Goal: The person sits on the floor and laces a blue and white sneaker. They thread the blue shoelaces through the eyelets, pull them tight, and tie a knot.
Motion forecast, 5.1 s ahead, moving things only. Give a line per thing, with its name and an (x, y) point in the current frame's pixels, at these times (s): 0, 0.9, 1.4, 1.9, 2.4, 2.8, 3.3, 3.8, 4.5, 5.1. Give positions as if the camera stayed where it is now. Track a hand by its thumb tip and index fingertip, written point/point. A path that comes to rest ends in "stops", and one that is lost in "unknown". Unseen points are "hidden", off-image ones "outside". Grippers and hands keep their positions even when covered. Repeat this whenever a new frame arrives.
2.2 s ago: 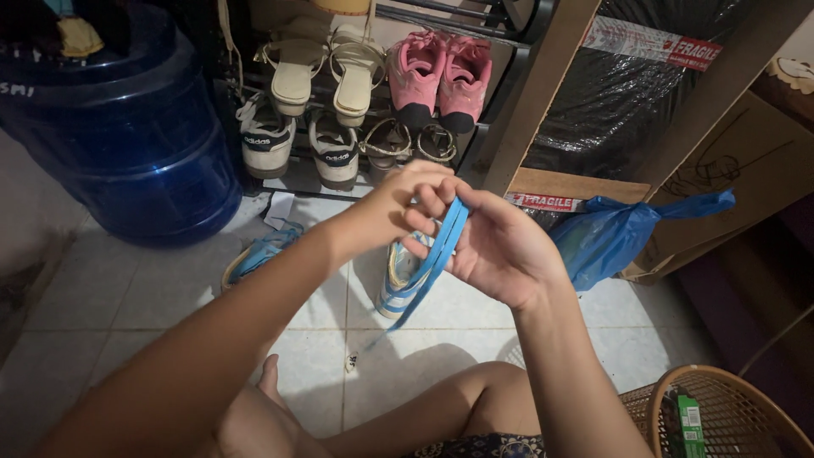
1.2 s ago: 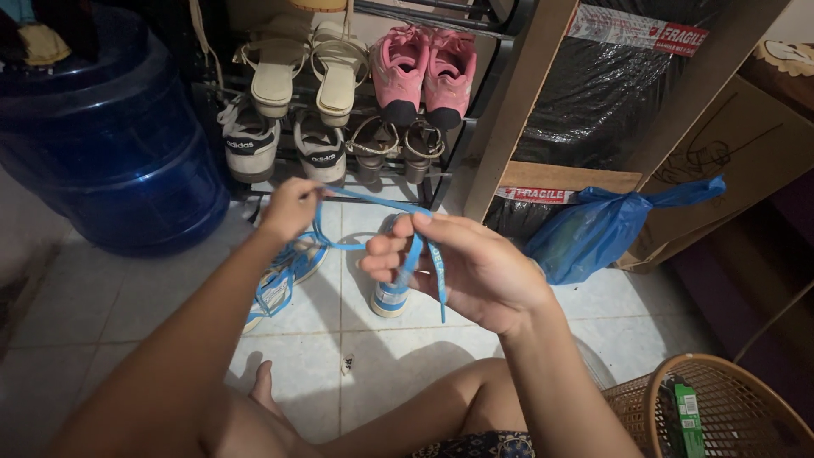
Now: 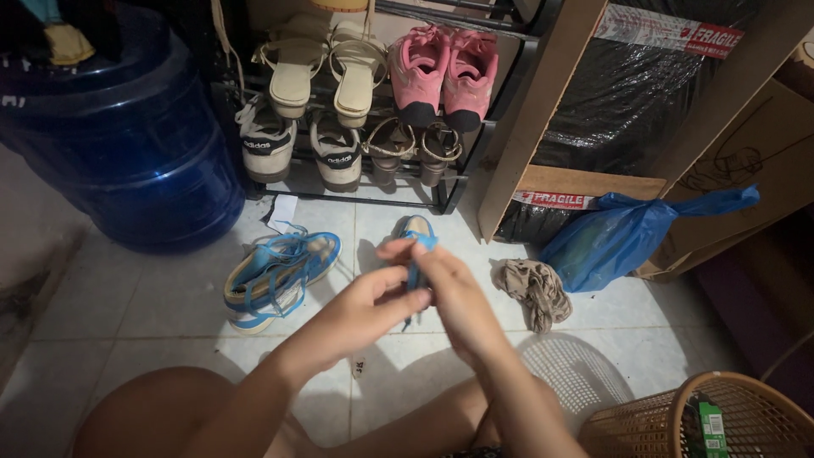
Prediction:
blue shoelace: (416, 270) (397, 284) (397, 284) (404, 238) (407, 231) stops
left hand: (421, 297)/(432, 297) (402, 260)/(401, 256) (405, 256)/(394, 237) (404, 255)/(391, 237) (405, 258)/(393, 240) (406, 262)/(394, 241) (406, 262)/(394, 241) (405, 270)/(394, 245) stops
right hand: (421, 246)/(391, 252) (416, 258)/(411, 257) (429, 240)/(427, 236) (424, 248)/(431, 247) (431, 244)/(431, 240) (417, 240)/(422, 233) (426, 234)/(428, 233) (419, 233)/(422, 229) (425, 233)/(425, 223) (426, 230)/(430, 223)

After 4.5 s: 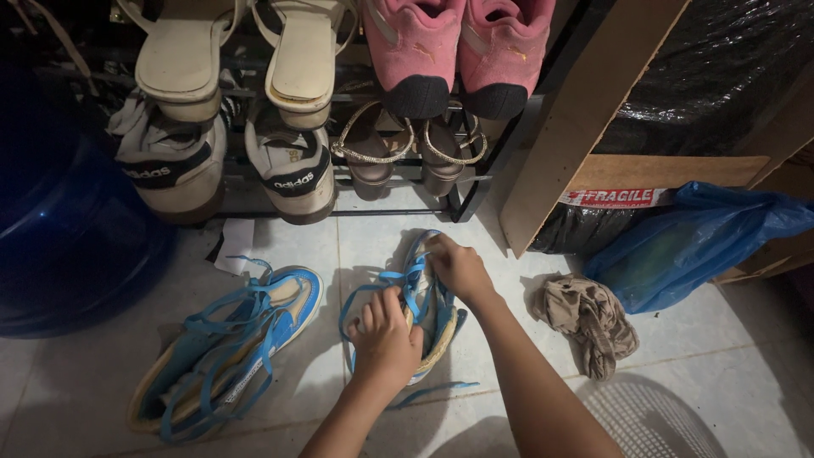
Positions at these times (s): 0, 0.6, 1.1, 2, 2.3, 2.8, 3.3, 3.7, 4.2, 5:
blue and white sneaker: (429, 309) (428, 308) (429, 309) (431, 313) (433, 314) (424, 328) hidden hidden hidden hidden
blue shoelace: (407, 280) (409, 280) (404, 284) (404, 290) (407, 290) (430, 307) hidden hidden hidden hidden
left hand: (414, 328)/(395, 293) (415, 329)/(395, 295) (416, 327)/(396, 294) (420, 328)/(396, 296) (423, 327)/(397, 294) (411, 326)/(386, 303) (389, 364)/(379, 339) unknown
right hand: (434, 260)/(432, 244) (435, 255)/(439, 242) (434, 302)/(428, 285) (439, 297)/(431, 291) (440, 299)/(432, 294) (419, 294)/(426, 279) (437, 341)/(443, 275) (424, 379)/(416, 374) outside outside

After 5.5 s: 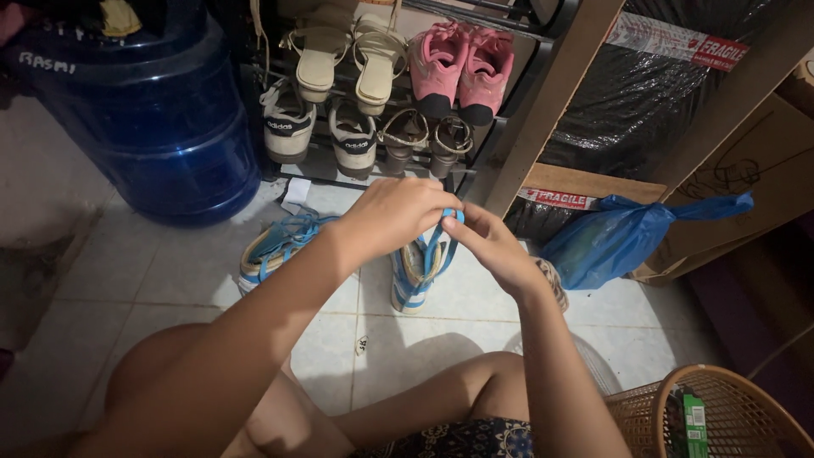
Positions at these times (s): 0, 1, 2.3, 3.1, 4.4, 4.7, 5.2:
blue shoelace: (445, 229) (414, 211) (433, 256) (430, 247) (443, 243) (451, 245) (469, 198)
left hand: (441, 215)/(454, 209) (394, 146)/(409, 140) (437, 242)/(453, 249) (445, 226)/(459, 236) (455, 212)/(472, 229) (461, 213)/(480, 221) (479, 160)/(499, 183)
right hand: (451, 223)/(438, 216) (419, 257)/(415, 284) (425, 250)/(416, 274) (429, 242)/(412, 252) (454, 230)/(422, 240) (462, 229)/(431, 239) (466, 225)/(427, 238)

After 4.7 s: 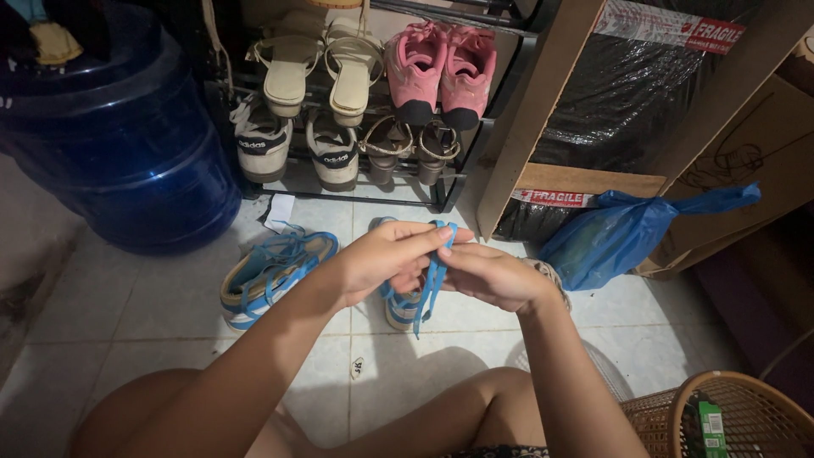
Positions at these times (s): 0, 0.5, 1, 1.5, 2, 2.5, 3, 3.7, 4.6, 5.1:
blue shoelace: (436, 265) (449, 217) (467, 281) (424, 295) (403, 254) (405, 263) (408, 259) (411, 241) (412, 253) (396, 274)
left hand: (443, 231)/(466, 237) (456, 178)/(480, 200) (480, 354)/(483, 374) (416, 378)/(405, 391) (376, 297)/(364, 284) (377, 227)/(396, 249) (411, 222)/(423, 231) (381, 189)/(383, 196) (293, 297)/(288, 311) (385, 328)/(375, 284)
right hand: (447, 247)/(416, 257) (448, 247)/(409, 260) (446, 206)/(410, 210) (416, 229)/(409, 228) (421, 209)/(412, 208) (421, 218)/(402, 227) (411, 249)/(392, 266) (445, 275)/(440, 301) (422, 214)/(409, 218) (402, 237)/(386, 231)

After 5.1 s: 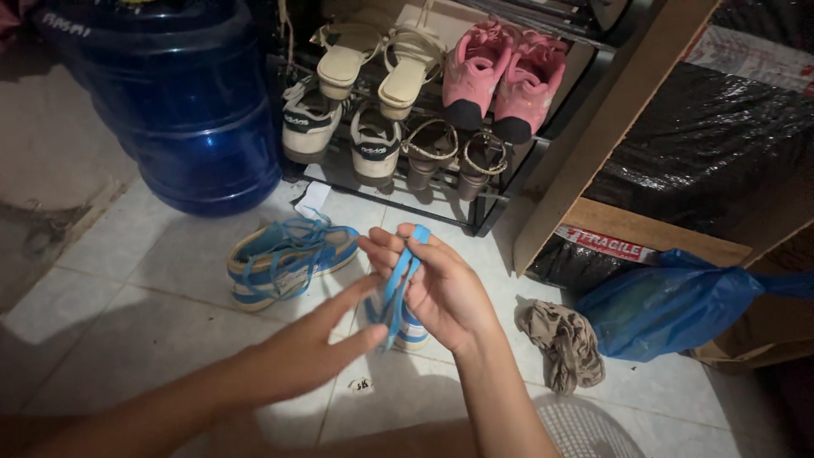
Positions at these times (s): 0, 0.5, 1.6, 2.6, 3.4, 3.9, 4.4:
blue and white sneaker: (404, 308) (404, 308) (404, 308) (423, 256) (420, 197) stops
blue shoelace: (401, 277) (426, 257) (442, 284) (419, 303) (412, 276) (413, 294) (381, 301)
left hand: (375, 334)/(380, 286) (412, 274)/(428, 292) (442, 362)/(432, 354) (411, 349)/(409, 348) (401, 277)/(389, 265) (425, 255)/(436, 272) (421, 245)/(426, 264)
right hand: (416, 239)/(401, 229) (436, 222)/(420, 217) (436, 239)/(421, 237) (441, 283)/(431, 290) (453, 236)/(436, 249) (418, 269)/(400, 284) (453, 256)/(466, 257)

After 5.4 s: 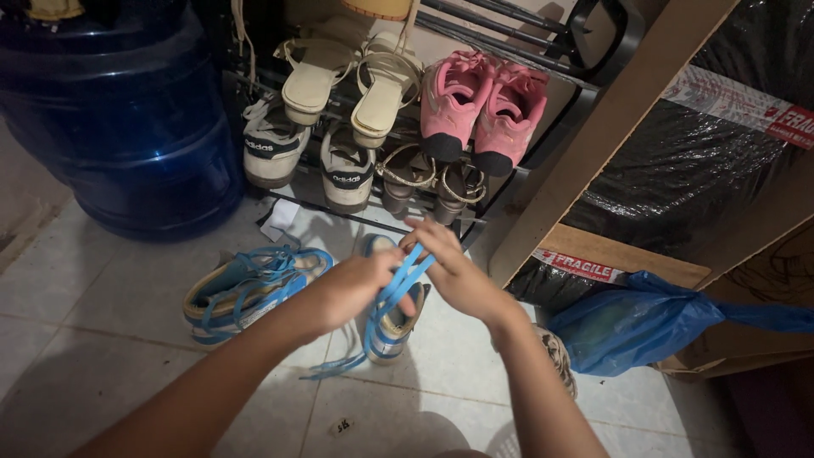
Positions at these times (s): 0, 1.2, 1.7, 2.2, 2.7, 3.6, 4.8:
blue shoelace: (397, 282) (432, 277) (432, 269) (434, 285) (400, 321) (394, 307) (405, 306)
left hand: (398, 257)/(404, 306) (369, 258)/(378, 242) (428, 260)/(429, 262) (391, 250)/(399, 251) (361, 267)/(366, 270) (360, 265)/(365, 262) (365, 265)/(374, 260)
right hand: (418, 261)/(403, 251) (430, 257)/(420, 264) (437, 248)/(427, 238) (436, 266)/(418, 268) (425, 321)/(397, 301) (425, 339)/(399, 332) (440, 368)/(419, 350)

